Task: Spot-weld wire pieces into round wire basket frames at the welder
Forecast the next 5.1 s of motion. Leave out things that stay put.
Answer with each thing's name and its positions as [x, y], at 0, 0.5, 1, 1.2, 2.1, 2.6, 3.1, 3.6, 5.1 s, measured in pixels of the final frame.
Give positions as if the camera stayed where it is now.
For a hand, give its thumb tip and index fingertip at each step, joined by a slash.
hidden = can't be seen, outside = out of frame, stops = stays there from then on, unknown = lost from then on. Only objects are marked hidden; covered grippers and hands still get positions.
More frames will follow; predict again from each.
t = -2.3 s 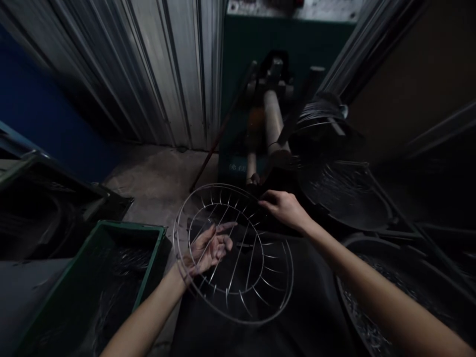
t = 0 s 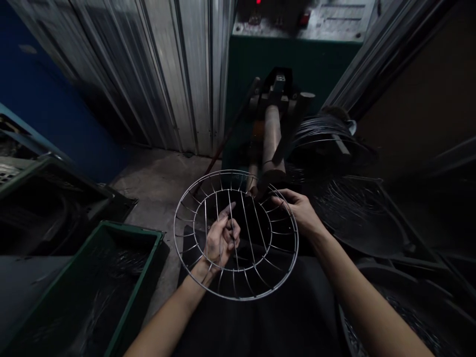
large round wire basket: [236, 234] [238, 233] [235, 225] [233, 225] [234, 218] [230, 216] [227, 211] [227, 214] [224, 207]
left hand: [229, 216]/[236, 204] [230, 214]/[237, 204] [230, 212]/[234, 200] [229, 210]/[233, 199] [229, 210]/[231, 197] [223, 204]/[223, 192] [220, 199]/[222, 191] [223, 198]/[224, 205] [220, 199]/[221, 203]
right hand: [271, 197]/[269, 195] [272, 197]/[271, 196] [268, 192]/[272, 188] [270, 191]/[278, 188] [294, 240]/[296, 240] [289, 248]/[290, 248] [290, 250]/[289, 250] [273, 199]/[276, 198] [268, 199]/[272, 199]

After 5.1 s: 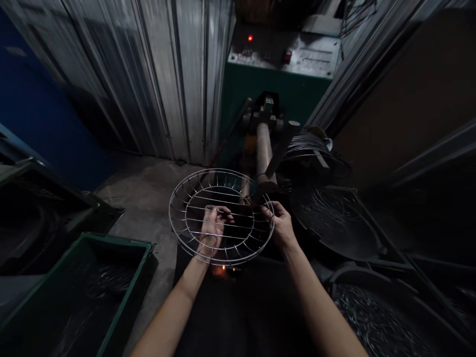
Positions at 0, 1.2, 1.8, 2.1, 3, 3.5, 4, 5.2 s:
large round wire basket: [222, 216] [223, 226] [225, 222] [224, 214] [222, 223] stops
left hand: [218, 207]/[219, 212] [224, 216]/[219, 217] [225, 215]/[220, 217] [224, 209]/[219, 211] [227, 220]/[223, 212] [217, 202]/[231, 207] [216, 206]/[224, 207] [217, 207]/[220, 206]
right hand: [263, 207]/[266, 208] [261, 209]/[264, 210] [265, 212]/[269, 209] [264, 209]/[267, 208] [267, 214]/[270, 213] [267, 215]/[274, 214] [262, 204]/[270, 200] [265, 208]/[270, 203]

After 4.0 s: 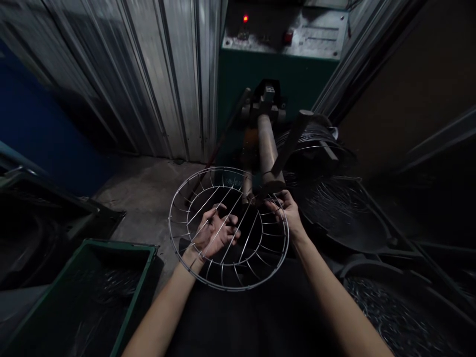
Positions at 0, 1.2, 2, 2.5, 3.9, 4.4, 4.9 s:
large round wire basket: [229, 227] [228, 226] [229, 224] [229, 226] [225, 216] stops
left hand: [218, 210]/[226, 210] [219, 211]/[223, 209] [219, 211]/[222, 211] [223, 208]/[231, 207] [220, 202]/[223, 202] [216, 203]/[219, 200] [217, 204]/[219, 201]
right hand: [267, 204]/[275, 198] [270, 208]/[275, 202] [270, 204]/[275, 200] [273, 214]/[278, 211] [270, 207]/[274, 205] stops

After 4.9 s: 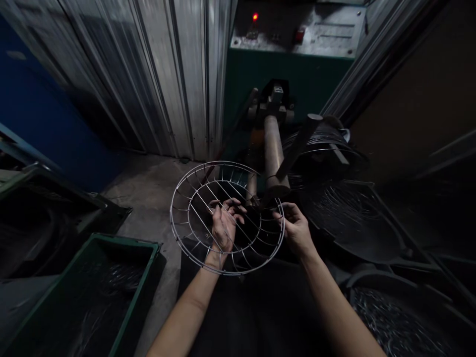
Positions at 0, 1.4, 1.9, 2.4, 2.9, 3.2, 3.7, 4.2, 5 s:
left hand: [220, 204]/[223, 202] [234, 212]/[228, 195] [234, 213]/[228, 196] [233, 214]/[226, 197] [237, 220]/[225, 199] [238, 218]/[224, 197] [241, 218]/[223, 198] [237, 212]/[221, 196] [240, 212]/[219, 196]
right hand: [275, 214]/[280, 209] [270, 204]/[272, 202] [271, 204]/[274, 203] [278, 209]/[279, 207] [276, 218]/[280, 215] [273, 211]/[276, 209] [277, 216]/[279, 215] [271, 211]/[274, 210] [274, 210]/[277, 210]

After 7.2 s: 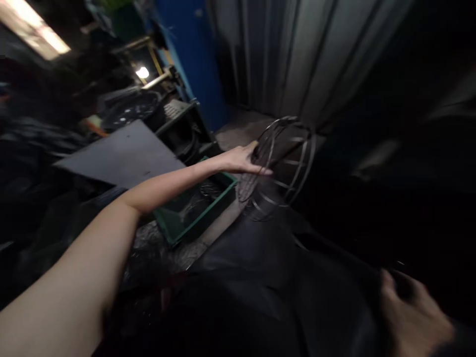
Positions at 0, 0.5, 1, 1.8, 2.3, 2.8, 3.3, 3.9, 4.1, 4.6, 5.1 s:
small wire basket frame: hidden hidden outside hidden outside hidden [344, 268] [345, 265] [342, 258] [341, 245] [353, 201]
short wire piece: hidden hidden hidden hidden hidden hidden hidden hidden hidden [347, 247] [357, 198]

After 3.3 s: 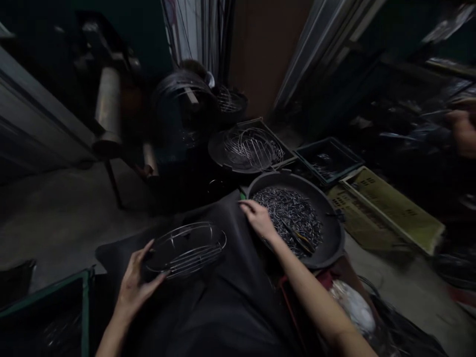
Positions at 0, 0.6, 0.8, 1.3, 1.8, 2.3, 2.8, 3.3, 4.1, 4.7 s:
small wire basket frame: [186, 249] [179, 251] [179, 246] [170, 242] [142, 217] [138, 207] [134, 197] stops
short wire piece: hidden hidden hidden [181, 232] [152, 205] [151, 197] [147, 186] [148, 187] [147, 186] hidden
left hand: [163, 267]/[149, 240] [166, 262]/[163, 233] [165, 261]/[159, 235] [165, 252]/[162, 230] [144, 228]/[136, 207] [140, 220]/[135, 199] [138, 209]/[131, 188] [131, 210]/[113, 185] stops
right hand: [241, 209]/[238, 207] [273, 219]/[276, 219] [249, 220]/[252, 216] [185, 244]/[176, 238] [164, 214]/[150, 217] [163, 207]/[147, 212] [160, 196]/[147, 199] [160, 195]/[148, 198] [159, 192]/[148, 196] [155, 193]/[141, 197]

